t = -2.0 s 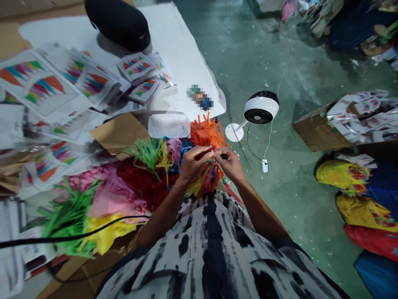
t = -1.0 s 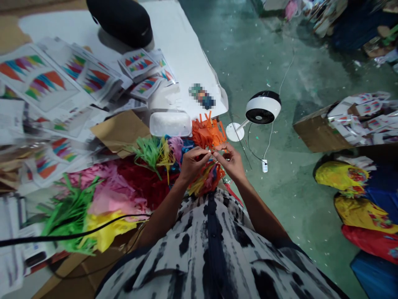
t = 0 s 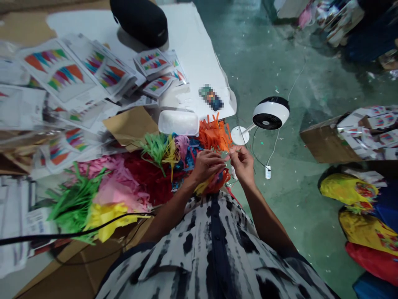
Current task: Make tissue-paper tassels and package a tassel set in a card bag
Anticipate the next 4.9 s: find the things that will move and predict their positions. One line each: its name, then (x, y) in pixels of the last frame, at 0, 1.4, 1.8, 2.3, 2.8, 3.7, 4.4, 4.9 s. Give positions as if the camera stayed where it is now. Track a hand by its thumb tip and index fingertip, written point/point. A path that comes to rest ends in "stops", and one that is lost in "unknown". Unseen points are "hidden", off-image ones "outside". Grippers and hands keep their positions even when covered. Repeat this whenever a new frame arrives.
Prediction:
multicolored tassel garland on white string: (213, 179) (206, 173) (206, 174) (200, 182) (204, 186) (201, 184) stops
pink tissue-paper tassel: (182, 146) (182, 146) (182, 147) (196, 163) (198, 178) (199, 174) (194, 176) (193, 175)
left hand: (226, 166)/(225, 164) (178, 159)/(179, 158) (186, 167)/(190, 167) (195, 155)/(194, 155) (198, 156)/(201, 155) (198, 159)/(196, 158) (202, 157)/(201, 158) (204, 161)/(199, 160)
right hand: (230, 149)/(230, 152) (227, 148)/(225, 154) (223, 151)/(222, 156) (202, 162)/(204, 165) (202, 163)/(205, 168) (200, 162)/(204, 167) (206, 160)/(209, 167) (205, 161)/(210, 167)

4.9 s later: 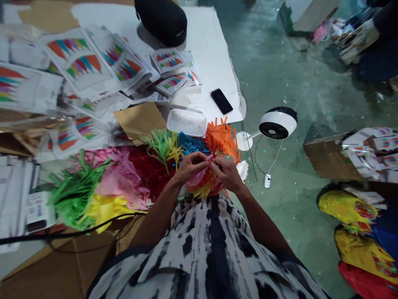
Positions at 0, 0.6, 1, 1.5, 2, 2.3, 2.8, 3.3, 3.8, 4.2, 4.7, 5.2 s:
multicolored tassel garland on white string: (207, 184) (206, 184) (207, 181) (201, 179) (200, 186) (203, 186) (203, 185) (204, 184) stops
pink tissue-paper tassel: (198, 177) (199, 178) (206, 172) (192, 177) (188, 183) hidden hidden hidden hidden hidden hidden hidden
yellow tissue-paper tassel: (173, 149) (173, 149) (173, 149) (172, 149) (193, 167) (197, 172) (198, 177) (198, 176) (201, 176) (202, 176) (202, 173) (199, 175)
left hand: (211, 164)/(206, 162) (212, 166)/(209, 166) (211, 169)/(210, 170) (177, 167)/(181, 168) (199, 158)/(201, 158) (202, 155)/(208, 153) (202, 154)/(209, 150) (206, 154)/(208, 154) (209, 154)/(207, 155) (210, 155)/(208, 156) (210, 159)/(211, 156) (208, 152)/(207, 154)
right hand: (211, 164)/(216, 171) (209, 164)/(209, 162) (214, 157)/(214, 161) (212, 158)/(214, 161) (200, 166)/(202, 167) (208, 163)/(208, 166) (211, 161)/(210, 167) (207, 161)/(209, 164) (208, 156)/(210, 155) (209, 155)/(215, 151) (214, 155)/(214, 154) (207, 158)/(209, 156)

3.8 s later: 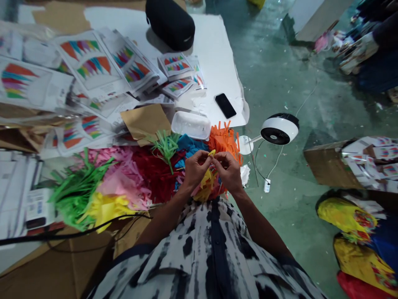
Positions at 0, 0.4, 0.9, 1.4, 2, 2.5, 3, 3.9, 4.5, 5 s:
multicolored tassel garland on white string: (209, 186) (210, 186) (210, 184) (209, 185) (207, 184) (208, 184) (208, 182) (200, 180) (204, 187) (207, 187)
yellow tissue-paper tassel: (206, 179) (207, 179) (208, 177) (205, 179) (202, 176) (204, 177) (203, 177) (191, 174) (197, 190) (200, 190)
light green tissue-paper tassel: (165, 145) (165, 145) (165, 145) (165, 145) (165, 145) (165, 145) (165, 145) (160, 148) (202, 170) (206, 171)
left hand: (213, 157)/(212, 158) (214, 158)/(212, 159) (214, 162)/(215, 160) (212, 155)/(212, 157) (213, 156)/(211, 156) (208, 154)/(206, 153) (211, 161)/(209, 155) (175, 159)/(177, 159) (209, 158)/(210, 157) (210, 157)/(211, 157)
right hand: (213, 160)/(215, 158) (214, 158)/(219, 155) (218, 159)/(218, 158) (211, 162)/(213, 160) (211, 160)/(213, 160) (210, 160)/(210, 157) (216, 156)/(216, 157) (215, 159)/(216, 162) (211, 166)/(213, 168) (215, 166)/(215, 169)

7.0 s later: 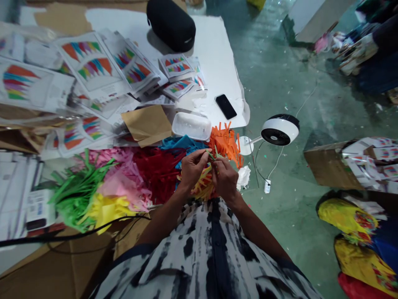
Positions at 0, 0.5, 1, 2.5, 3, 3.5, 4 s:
multicolored tassel garland on white string: (205, 185) (203, 185) (202, 186) (208, 184) (207, 183) (211, 175) (215, 210)
left hand: (209, 153)/(212, 150) (207, 153)/(210, 150) (209, 156)/(210, 157) (214, 159)/(213, 160) (214, 161)/(213, 161) (217, 171)/(218, 156) (231, 199)/(234, 190)
right hand: (213, 166)/(210, 164) (212, 164)/(209, 164) (209, 165)/(205, 165) (215, 161)/(215, 161) (215, 158)/(214, 161) (222, 154)/(223, 158) (234, 171)/(235, 171)

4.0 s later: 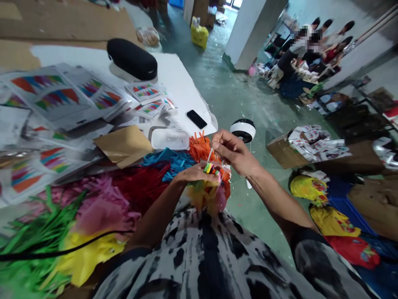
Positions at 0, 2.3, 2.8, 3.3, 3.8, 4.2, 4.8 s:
multicolored tassel garland on white string: (210, 187) hidden hidden hidden (127, 147) (194, 186) (208, 196)
right hand: (214, 143)/(215, 148) (267, 198)/(269, 202) unknown

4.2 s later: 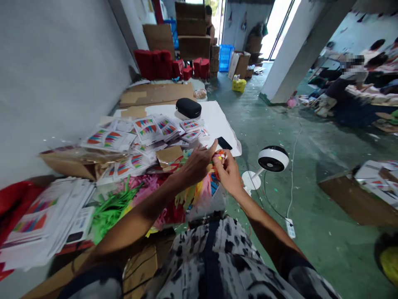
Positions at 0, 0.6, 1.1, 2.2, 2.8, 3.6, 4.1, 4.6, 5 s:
multicolored tassel garland on white string: (199, 180) (207, 190) (212, 186) (206, 179) (205, 182) (222, 177) (175, 158) (157, 167) (198, 168)
left hand: (213, 164)/(222, 146) (218, 186)/(218, 180) (207, 183)/(214, 172) unknown
right hand: (214, 158)/(216, 160) (219, 159)/(219, 164) (212, 168)/(217, 174) (210, 167)/(211, 165) unknown

